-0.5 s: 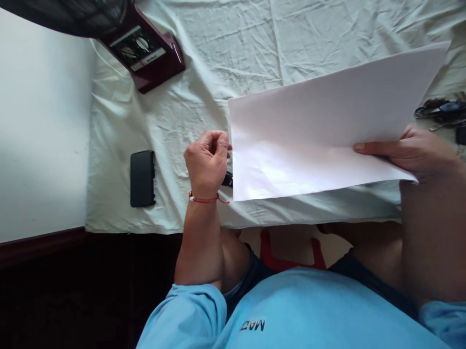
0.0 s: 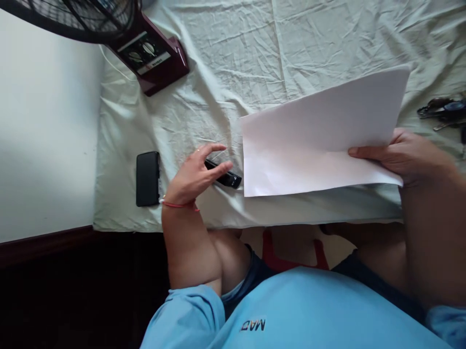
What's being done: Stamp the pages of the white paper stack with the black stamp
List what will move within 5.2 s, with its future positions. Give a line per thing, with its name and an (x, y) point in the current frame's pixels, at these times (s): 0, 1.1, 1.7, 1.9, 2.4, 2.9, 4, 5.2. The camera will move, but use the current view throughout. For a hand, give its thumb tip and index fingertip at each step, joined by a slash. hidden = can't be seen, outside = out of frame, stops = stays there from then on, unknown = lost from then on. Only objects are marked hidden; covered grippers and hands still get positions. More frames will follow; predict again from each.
white paper stack: (324, 141) (327, 130) (325, 126) (326, 123) (330, 129) (317, 132) (345, 111) (346, 111)
black stapler-like stamp: (223, 174) (226, 169) (229, 169) (222, 163) (207, 158) stops
left hand: (232, 164)/(228, 150) (240, 170)/(238, 165) (243, 168)/(236, 165) (234, 161)/(228, 159) (236, 144)/(228, 136) (257, 145)/(253, 154) (276, 154)/(263, 161) (266, 144)/(254, 157)
right hand: (346, 155)/(351, 149) (344, 149)/(351, 141) (343, 145)/(349, 136) (343, 147)/(351, 136) (357, 147)/(371, 130) (362, 131)/(365, 129) (381, 124)/(385, 119) (382, 123)/(388, 122)

